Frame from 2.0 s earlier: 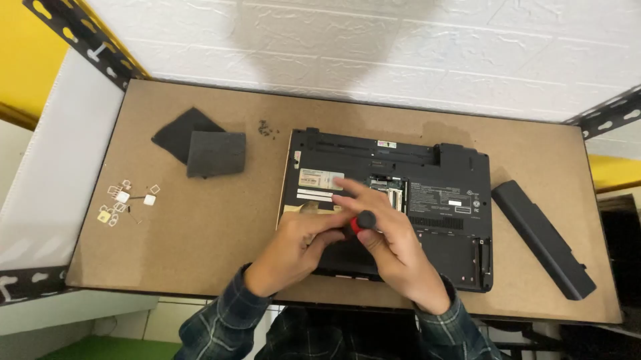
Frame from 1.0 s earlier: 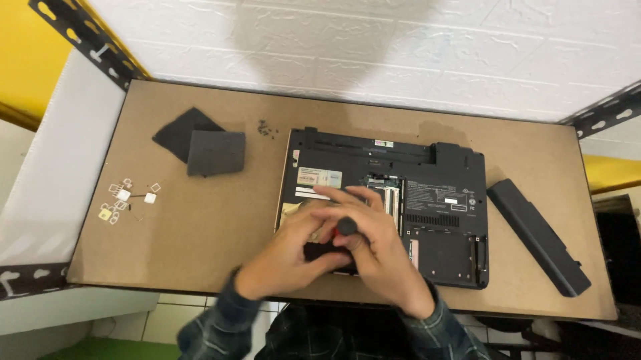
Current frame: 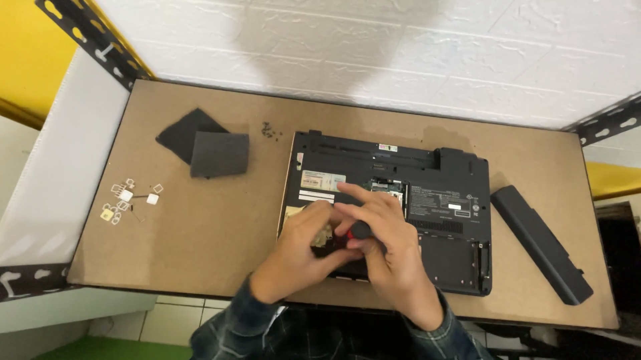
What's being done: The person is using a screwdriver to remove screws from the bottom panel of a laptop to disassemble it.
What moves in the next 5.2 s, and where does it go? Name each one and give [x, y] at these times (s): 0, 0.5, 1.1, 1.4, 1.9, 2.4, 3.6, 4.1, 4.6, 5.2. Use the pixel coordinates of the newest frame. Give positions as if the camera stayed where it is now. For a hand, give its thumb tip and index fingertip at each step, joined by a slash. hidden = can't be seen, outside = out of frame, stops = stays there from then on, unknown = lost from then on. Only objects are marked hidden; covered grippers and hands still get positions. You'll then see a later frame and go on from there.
red and black screwdriver: [354, 233] [318, 214] [306, 210] [254, 207] [249, 226] [282, 238] [286, 220] [283, 219] [283, 227] [273, 230]
left hand: [363, 247]/[344, 235] [336, 230]/[331, 217] [325, 222]/[320, 211] [277, 220]/[270, 204] [268, 234]/[262, 220] [290, 239]/[287, 228] [295, 231]/[291, 231] [291, 233]/[299, 219] [287, 237]/[302, 231] [284, 239]/[281, 240]
right hand: [365, 228]/[338, 206] [405, 233]/[383, 207] [341, 252]/[342, 254] [344, 249]/[341, 250] [340, 249]/[337, 247] [335, 243]/[329, 239] [280, 226]/[258, 209] [280, 219]/[261, 220] [294, 223]/[266, 207] [291, 240]/[261, 211]

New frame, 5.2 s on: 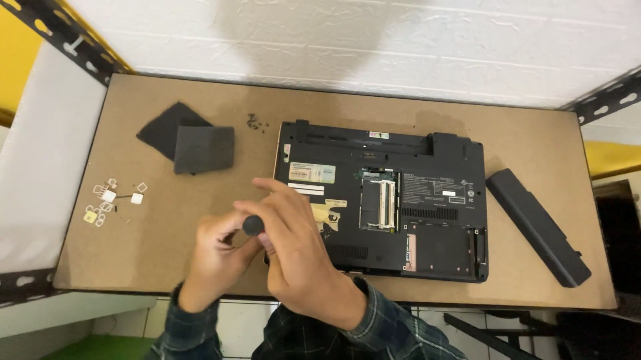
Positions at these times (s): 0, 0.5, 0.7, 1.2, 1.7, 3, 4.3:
red and black screwdriver: [254, 226] [261, 221] [255, 225] [257, 223] [221, 204] [270, 229] [275, 225]
left hand: [269, 234]/[265, 235] [263, 231]/[266, 227] [270, 218]/[254, 231] [275, 222]/[262, 228] [253, 215]/[245, 200] [282, 228]/[277, 223] [288, 232]/[281, 220]
right hand: [271, 236]/[238, 207] [264, 221]/[242, 200] [252, 215]/[241, 219] [268, 213]/[246, 204] [328, 202]/[317, 186] [290, 239]/[284, 216] [278, 225]/[249, 215]

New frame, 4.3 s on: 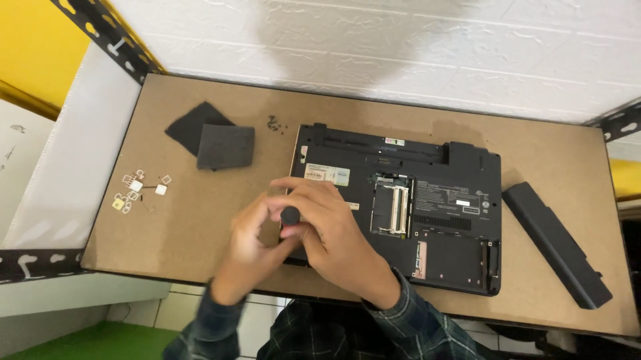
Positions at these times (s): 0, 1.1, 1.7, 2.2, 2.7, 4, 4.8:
red and black screwdriver: [290, 220] [213, 205] [174, 203] [179, 203] [226, 179] [272, 238] [273, 240]
black laptop: [394, 208] [394, 208] [394, 208] [394, 208] [384, 201] [406, 206] [408, 202]
left hand: [302, 229]/[296, 216] [245, 210]/[226, 197] [203, 201]/[187, 196] [203, 200]/[191, 194] [223, 177]/[234, 174] [284, 239]/[280, 227] [286, 239]/[283, 226]
right hand: [293, 220]/[267, 208] [275, 232]/[276, 232] [265, 132]/[270, 132] [376, 131]/[371, 122] [409, 154]/[420, 135] [420, 145]/[459, 150] [447, 142]/[454, 150]

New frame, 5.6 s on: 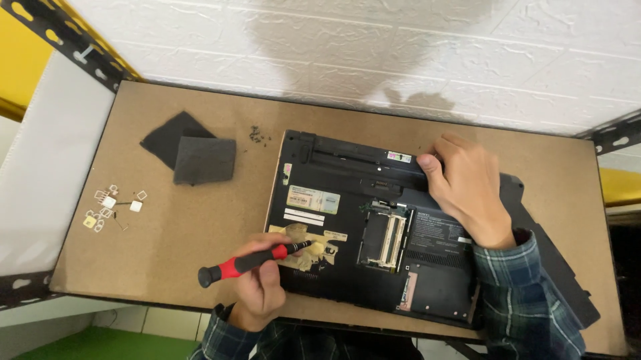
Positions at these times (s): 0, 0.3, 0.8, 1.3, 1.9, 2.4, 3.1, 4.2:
red and black screwdriver: [255, 260] [244, 245] [258, 136] [284, 153] [291, 156] [284, 147] [282, 149] [279, 149]
black laptop: [387, 228] [381, 230] [376, 231] [376, 231] [373, 235] stops
left hand: [272, 260]/[272, 245] [261, 249]/[262, 234] [270, 144]/[268, 132] [293, 164]/[284, 154] [301, 166]/[284, 160] [298, 167]/[284, 163] [305, 172]/[280, 156] [302, 170]/[285, 152]
right hand: [421, 155]/[436, 172] [406, 151]/[428, 174] [399, 152]/[415, 172] [398, 151]/[414, 172] [299, 168]/[309, 126] [259, 157]/[268, 137] [271, 145]/[266, 140] [266, 147]/[264, 137]

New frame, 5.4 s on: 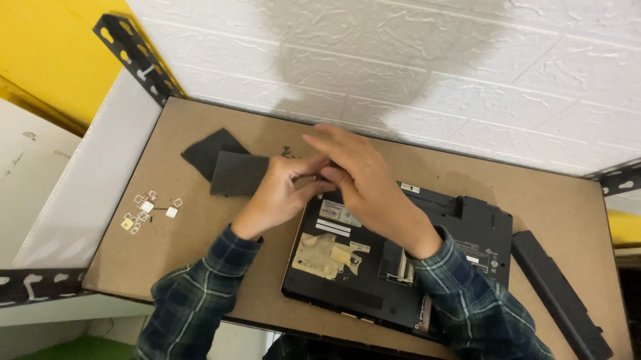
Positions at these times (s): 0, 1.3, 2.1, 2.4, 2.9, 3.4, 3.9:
red and black screwdriver: [322, 174] [290, 151] [292, 152] [287, 149] [274, 139] [289, 149] [297, 157]
left hand: [339, 184]/[340, 178] [320, 165]/[299, 157] [315, 162]/[295, 161] [309, 157]/[292, 159] [288, 143]/[289, 136] [313, 160]/[305, 146] [323, 170]/[317, 156]
right hand: [324, 169]/[305, 141] [341, 189]/[340, 178] [330, 168]/[328, 177] [353, 162]/[344, 165] [333, 192]/[324, 170] [337, 192]/[331, 170] [342, 186]/[331, 168]

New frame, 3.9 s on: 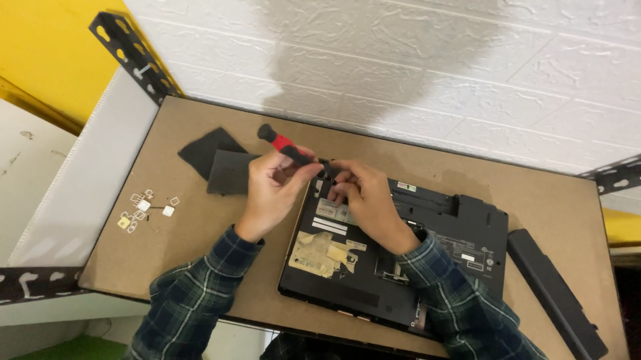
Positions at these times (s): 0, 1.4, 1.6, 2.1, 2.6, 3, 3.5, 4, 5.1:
red and black screwdriver: [293, 153] [301, 169] [301, 172] [300, 178] [301, 175] [300, 174] [298, 173] [306, 169] [320, 149]
black laptop: [397, 252] [427, 238] [426, 239] [427, 243] [427, 239] [426, 237] [425, 237] [416, 237] [413, 239]
left hand: [320, 166]/[314, 152] [315, 216]/[322, 176] [313, 219]/[326, 178] [311, 226]/[324, 191] [311, 220]/[324, 189] [312, 218]/[324, 189] [311, 219]/[321, 189] [317, 186]/[319, 178] [333, 160]/[324, 171]
right hand: [339, 182]/[328, 164] [331, 180]/[365, 163] [340, 182]/[368, 161] [346, 192]/[371, 167] [347, 188]/[373, 165] [359, 171]/[371, 163] [371, 157]/[371, 164] [339, 161]/[359, 156] [343, 158]/[352, 169]

